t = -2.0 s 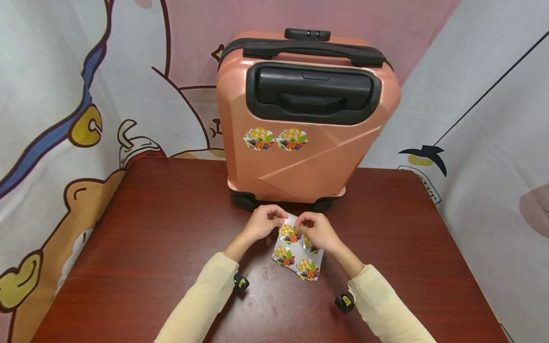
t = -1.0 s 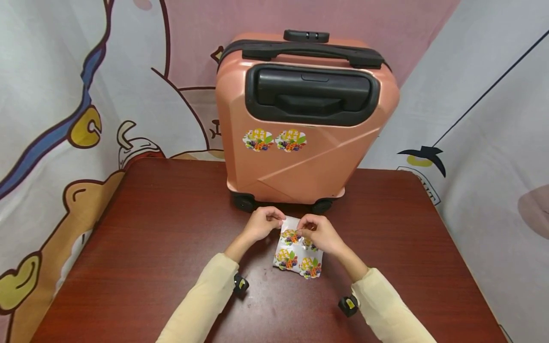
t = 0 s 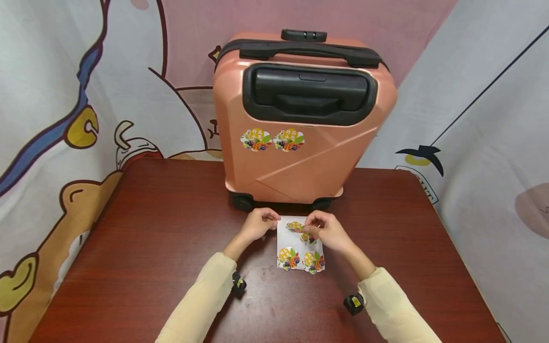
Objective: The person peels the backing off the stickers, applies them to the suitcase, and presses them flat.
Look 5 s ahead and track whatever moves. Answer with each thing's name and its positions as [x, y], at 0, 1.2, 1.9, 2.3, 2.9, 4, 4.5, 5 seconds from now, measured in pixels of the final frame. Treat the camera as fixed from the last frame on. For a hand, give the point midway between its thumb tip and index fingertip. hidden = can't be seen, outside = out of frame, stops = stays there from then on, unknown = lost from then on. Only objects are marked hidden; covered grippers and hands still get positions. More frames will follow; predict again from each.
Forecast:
colorful fruit sticker: [296, 227] [298, 220] [296, 219] [293, 213] [281, 197] [262, 182] [257, 176] [252, 169]
left hand: [284, 223] [291, 217] [291, 218] [289, 211] [276, 195] [256, 180] [252, 174] [248, 165]
right hand: [311, 228] [314, 221] [312, 219] [309, 212] [297, 197] [280, 183] [275, 177] [270, 170]

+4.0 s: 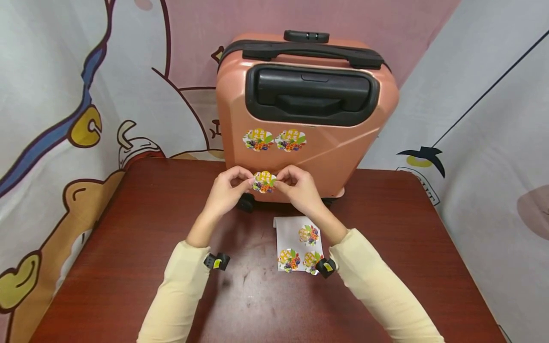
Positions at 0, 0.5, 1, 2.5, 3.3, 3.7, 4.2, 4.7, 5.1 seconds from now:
colorful fruit sticker: [264, 182] [259, 176] [254, 169] [254, 160] stops
left hand: [258, 180] [254, 173] [250, 165] [252, 160] [253, 159] [251, 158] [249, 159] [247, 166] [248, 167]
right hand: [282, 183] [277, 177] [271, 170] [269, 163] [267, 162] [269, 162] [273, 161] [274, 169] [264, 173]

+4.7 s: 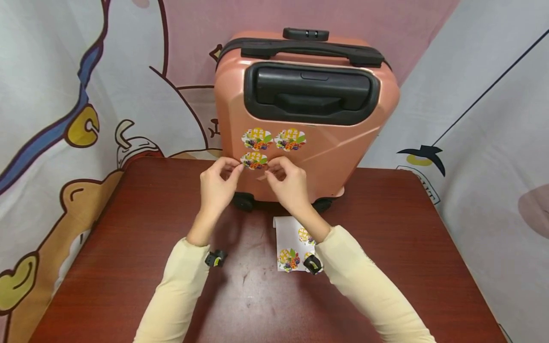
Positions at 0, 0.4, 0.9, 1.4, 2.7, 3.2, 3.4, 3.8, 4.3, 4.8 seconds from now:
right hand: [273, 169] [263, 172] [256, 161] [259, 172] [256, 165] [258, 174] [261, 176] [261, 162] [265, 170] [269, 169]

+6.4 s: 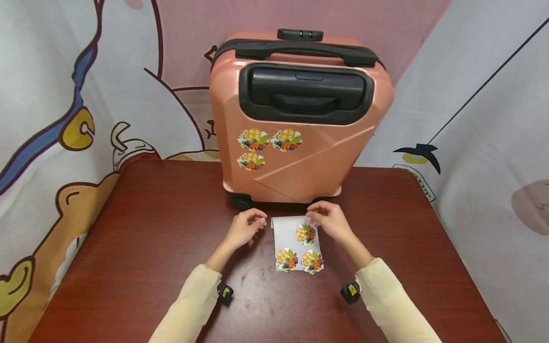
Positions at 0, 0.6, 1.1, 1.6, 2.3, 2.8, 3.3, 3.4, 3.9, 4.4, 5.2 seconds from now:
left hand: [270, 219] [277, 228] [279, 231] [280, 229] stops
right hand: [314, 212] [326, 224] [326, 231] [324, 233] [326, 233] [326, 234] [325, 226] [322, 226] [315, 227] [315, 229] [319, 233]

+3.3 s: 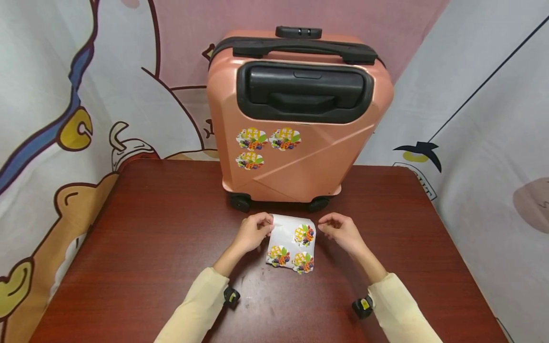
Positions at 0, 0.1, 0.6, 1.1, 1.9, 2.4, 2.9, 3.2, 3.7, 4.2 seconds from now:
colorful fruit sticker: [304, 235] [304, 235] [306, 235] [306, 237] [306, 239] [310, 236] [316, 232] [316, 231] [311, 226] [296, 220]
right hand: [325, 226] [322, 225] [315, 226] [315, 229] [319, 233] [327, 234] [333, 231] [334, 230] [328, 225] [313, 218]

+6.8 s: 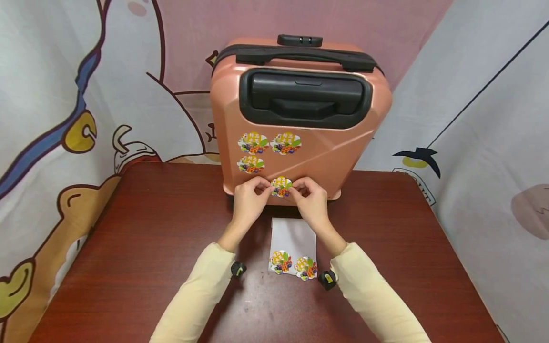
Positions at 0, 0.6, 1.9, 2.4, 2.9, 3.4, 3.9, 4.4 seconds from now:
right hand: [297, 188] [295, 186] [291, 185] [293, 185] [296, 185] [302, 187] [295, 191] [283, 182]

